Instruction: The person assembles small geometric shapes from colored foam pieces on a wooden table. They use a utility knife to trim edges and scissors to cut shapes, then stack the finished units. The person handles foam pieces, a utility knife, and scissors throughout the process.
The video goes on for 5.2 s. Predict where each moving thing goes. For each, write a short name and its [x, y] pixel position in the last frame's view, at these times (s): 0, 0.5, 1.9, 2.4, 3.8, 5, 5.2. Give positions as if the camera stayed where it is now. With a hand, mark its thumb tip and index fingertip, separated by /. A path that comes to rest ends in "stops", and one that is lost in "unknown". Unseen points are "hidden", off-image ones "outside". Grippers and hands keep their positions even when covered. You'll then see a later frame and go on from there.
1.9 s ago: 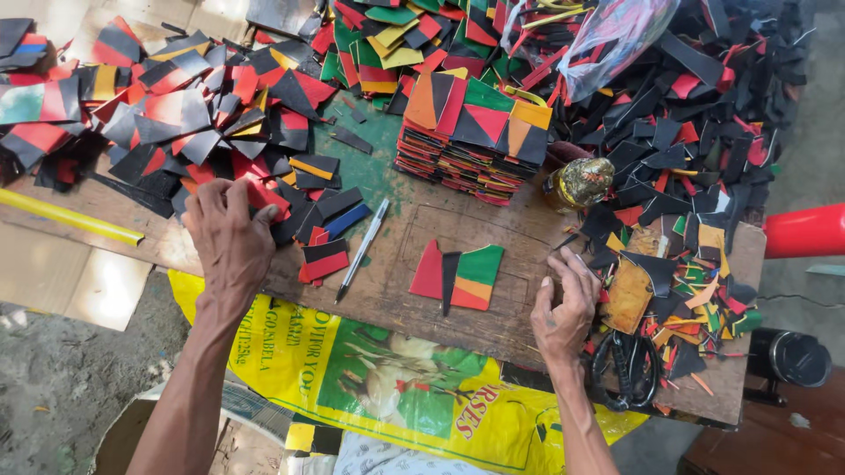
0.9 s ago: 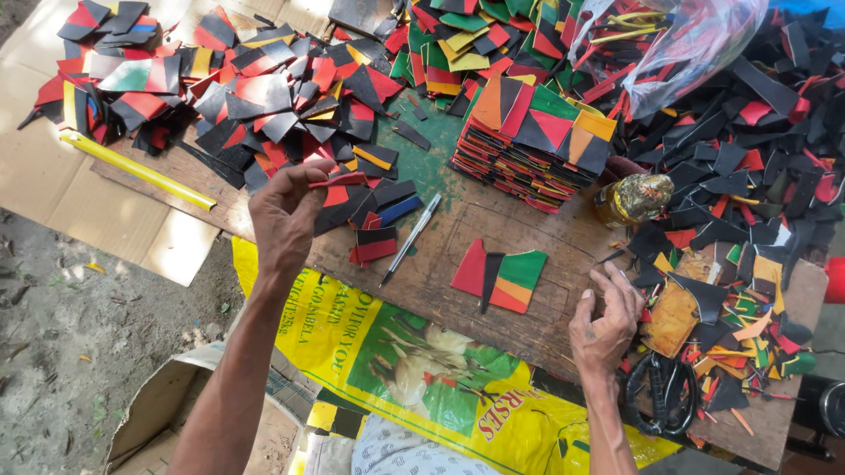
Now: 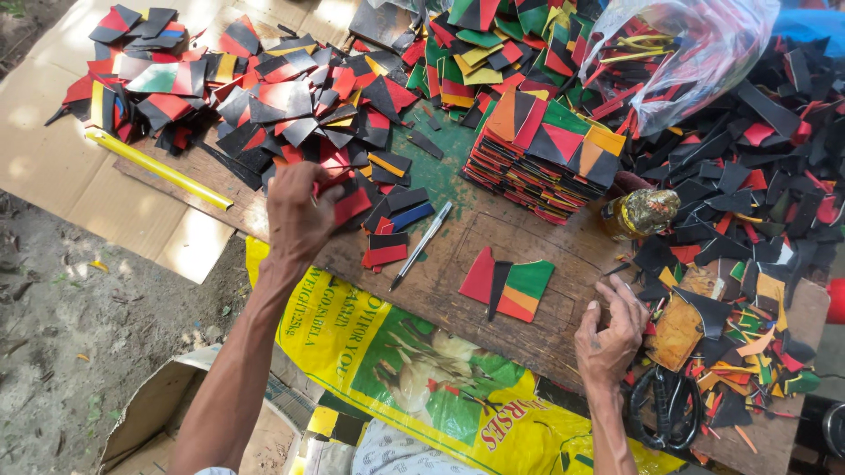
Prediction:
red foam piece with black center stripe: [335, 172] [401, 246] stops
black foam piece with red center stripe: [351, 206] [351, 206] [426, 243] [531, 346] [438, 283] [393, 226] [393, 226]
orange, red and black foam piece: hidden hidden [348, 198] [348, 198] [309, 179] [443, 264] [457, 276]
left hand: [341, 188]/[326, 174] [309, 205]/[299, 193] [408, 250]/[403, 224] [508, 335]/[513, 315] [289, 204]/[291, 193] [422, 254]/[423, 232] [440, 272]/[440, 240]
right hand: [596, 304]/[600, 285] [597, 303]/[601, 284] [649, 302]/[654, 289] [534, 341]/[539, 324] [478, 300]/[473, 269] [606, 360]/[611, 335] [621, 357]/[625, 333]

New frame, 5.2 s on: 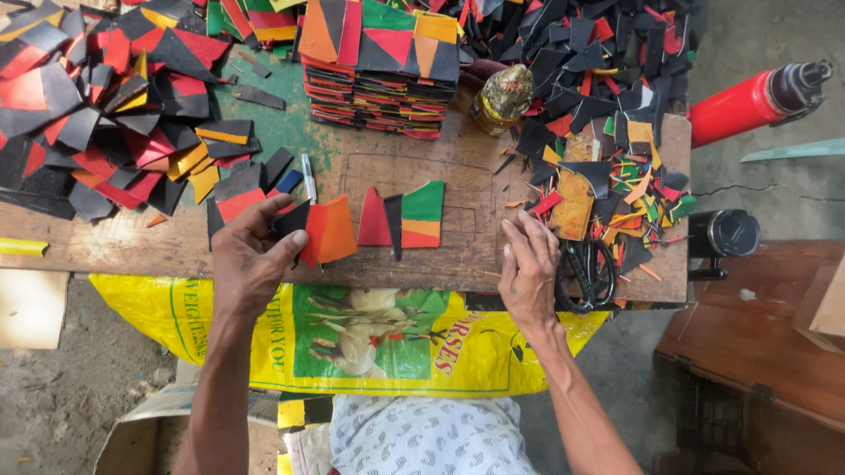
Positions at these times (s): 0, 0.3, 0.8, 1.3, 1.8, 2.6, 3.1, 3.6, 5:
orange, red and black foam piece: [318, 231] [334, 235] [383, 261] [390, 262] [385, 259] [439, 222] [458, 219] [456, 219] [286, 189]
left hand: [302, 232]/[290, 199] [313, 231]/[310, 210] [365, 256]/[365, 240] [352, 261]/[374, 250] [378, 283]/[378, 264] [435, 231]/[427, 226] [452, 226]/[442, 215] [436, 214]/[424, 195] [260, 213]/[248, 199]
right hand: [510, 247]/[507, 223] [509, 251]/[509, 228] [422, 282]/[409, 277] [414, 279]/[414, 285] [411, 280]/[405, 279] [494, 235]/[496, 224] [488, 238]/[487, 223] [474, 242]/[477, 223] [499, 227]/[497, 218]

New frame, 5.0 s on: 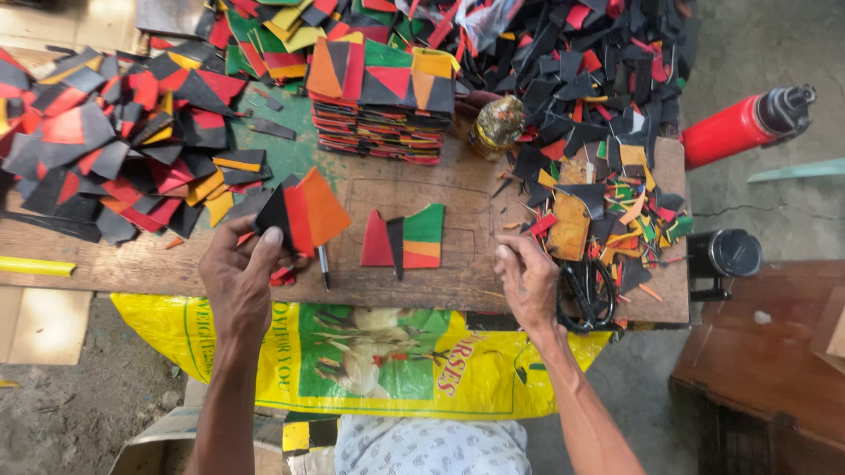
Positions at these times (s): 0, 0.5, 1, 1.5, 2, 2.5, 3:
orange, red and black foam piece: [302, 215] [292, 210] [271, 218] [229, 226] [203, 200] [203, 200] [239, 195]
green foam piece with orange and red stripes: [422, 236] [422, 236] [427, 246] [464, 240] [390, 190] [458, 169] [455, 126]
left hand: [278, 237]/[269, 224] [300, 232]/[291, 222] [271, 242]/[263, 224] [222, 241]/[186, 214] [380, 208]/[388, 214] [324, 324]/[330, 312] [256, 211]/[217, 181]
right hand: [504, 254]/[503, 246] [445, 233]/[457, 188] [439, 254]/[451, 214] [489, 227]/[488, 207] [406, 201]/[403, 189] [453, 174]/[452, 170] [464, 137]/[464, 120]

